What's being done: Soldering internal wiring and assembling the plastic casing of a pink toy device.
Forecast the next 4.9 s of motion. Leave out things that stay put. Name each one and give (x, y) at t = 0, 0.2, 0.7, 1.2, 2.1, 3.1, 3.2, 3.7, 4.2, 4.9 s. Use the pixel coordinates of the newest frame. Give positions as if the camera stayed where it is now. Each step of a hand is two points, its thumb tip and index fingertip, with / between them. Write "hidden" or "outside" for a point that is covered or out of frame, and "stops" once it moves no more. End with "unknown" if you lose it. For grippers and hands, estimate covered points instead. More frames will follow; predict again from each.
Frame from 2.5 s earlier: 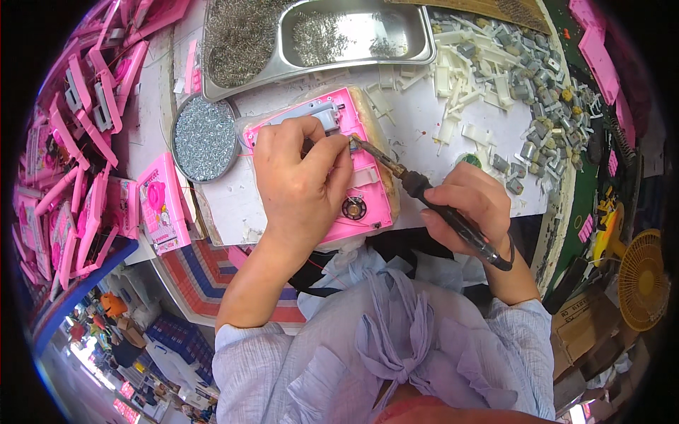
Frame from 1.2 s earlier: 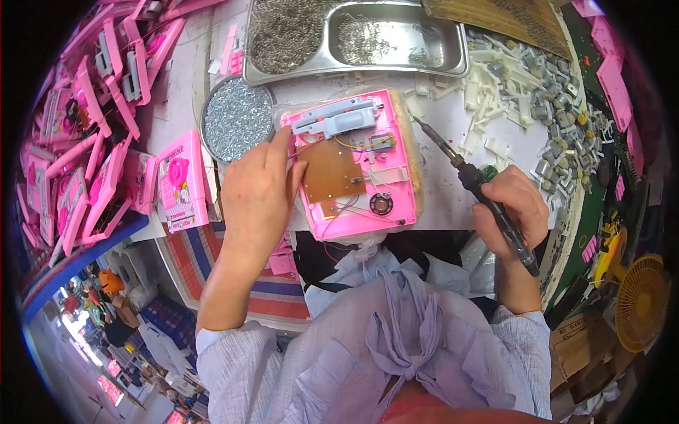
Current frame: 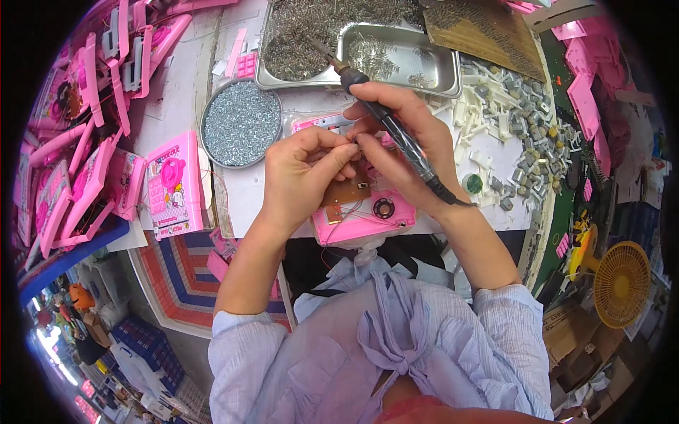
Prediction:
black soldering iron: (378, 107) (380, 112) (412, 126) (438, 170) (420, 190) (421, 184) (419, 183) (421, 181) (427, 184) (433, 185)
left hand: (347, 147)/(349, 146) (348, 148)/(350, 148) (348, 150)/(345, 152) (348, 153)/(339, 159) stops
right hand: (365, 135)/(356, 91) (365, 136)/(358, 97) (388, 132)/(386, 96) (432, 187)/(443, 161) (419, 203)/(417, 190) (423, 196)/(421, 181) (420, 194)/(420, 178) (419, 191)/(419, 175) (426, 194)/(427, 176) (433, 196)/(434, 181)

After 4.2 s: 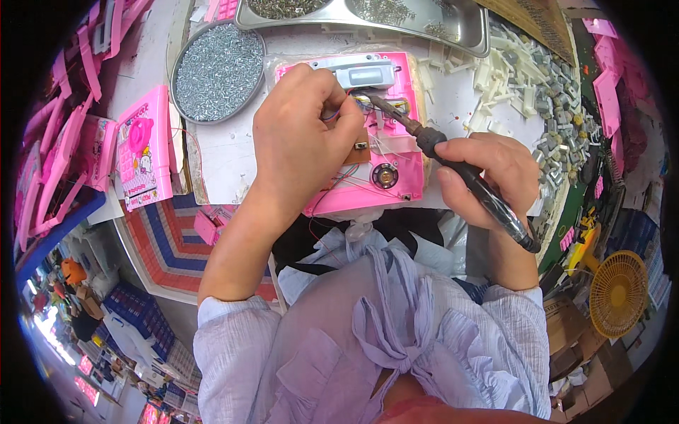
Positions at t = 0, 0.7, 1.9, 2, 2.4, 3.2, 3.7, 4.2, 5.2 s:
black soldering iron: (443, 153) (451, 156) (493, 199) (483, 199) (474, 199) (492, 201) (479, 207) (473, 203) (620, 250)
left hand: (346, 103)/(334, 110) (344, 103)/(333, 110) (369, 160)/(374, 150) (367, 164)/(372, 153) (366, 163)/(372, 152) (367, 165)/(374, 154) (361, 174)/(383, 160) (367, 177)/(378, 160) (367, 169)/(379, 157)
right hand: (440, 166)/(446, 144) (449, 169)/(454, 150) (496, 207)/(497, 190) (482, 206)/(485, 192) (470, 204)/(469, 190) (490, 210)/(496, 192) (478, 215)/(479, 200) (470, 209)/(471, 195) (625, 242)/(625, 238)

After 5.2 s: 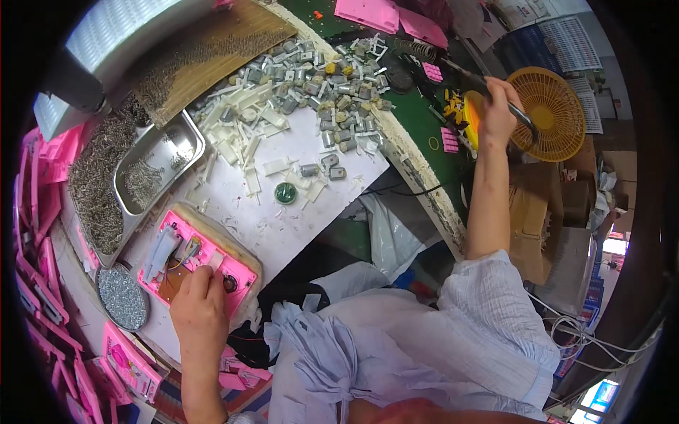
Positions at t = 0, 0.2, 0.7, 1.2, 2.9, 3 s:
black soldering iron: (494, 92) (460, 71) hidden hidden hidden hidden
left hand: (220, 287)/(217, 276) (221, 292)/(216, 276) (218, 289)/(213, 273) (220, 285)/(211, 277) (193, 269)/(187, 250) (193, 269)/(187, 249)
right hand: (490, 81)/(486, 79) (450, 61)/(445, 59) (251, 214)/(238, 206) (235, 286)/(239, 276) (200, 237)/(212, 224) (201, 236)/(212, 224)

